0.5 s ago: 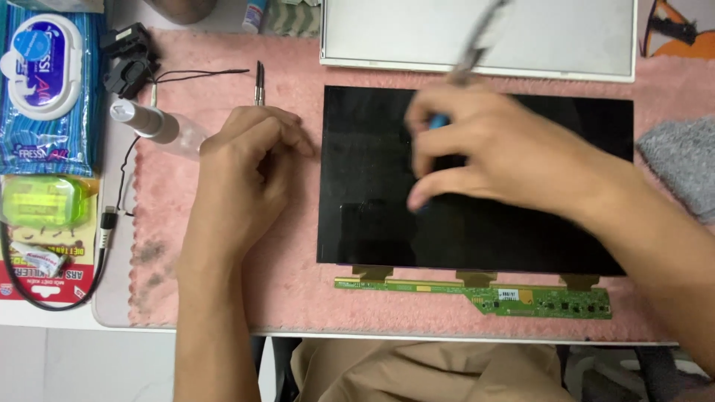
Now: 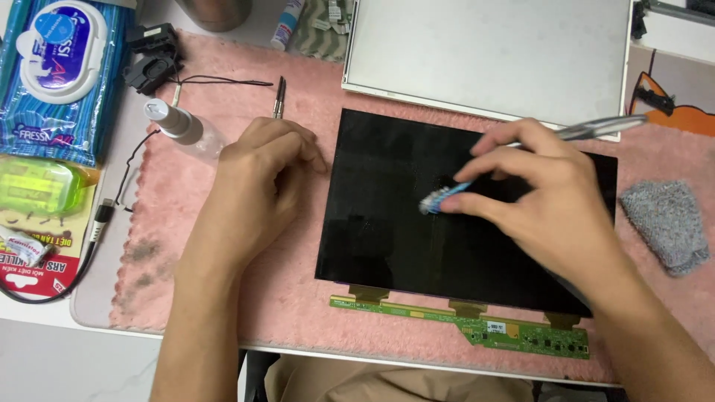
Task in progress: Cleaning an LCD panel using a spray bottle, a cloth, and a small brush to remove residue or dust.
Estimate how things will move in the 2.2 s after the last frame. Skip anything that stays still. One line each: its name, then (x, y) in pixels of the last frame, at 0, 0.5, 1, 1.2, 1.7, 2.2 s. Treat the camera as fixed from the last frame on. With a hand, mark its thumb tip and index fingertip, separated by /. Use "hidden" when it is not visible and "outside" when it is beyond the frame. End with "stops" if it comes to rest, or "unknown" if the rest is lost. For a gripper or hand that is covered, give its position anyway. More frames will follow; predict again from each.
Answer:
blue and grey toothbrush: (534, 144) (511, 116) (506, 87) (519, 73) (553, 93) (549, 104)
right hand: (446, 208)/(458, 180) (429, 188)/(445, 172) (420, 141)/(434, 124) (422, 131)/(442, 115) (452, 149)/(469, 134) (455, 155)/(475, 144)

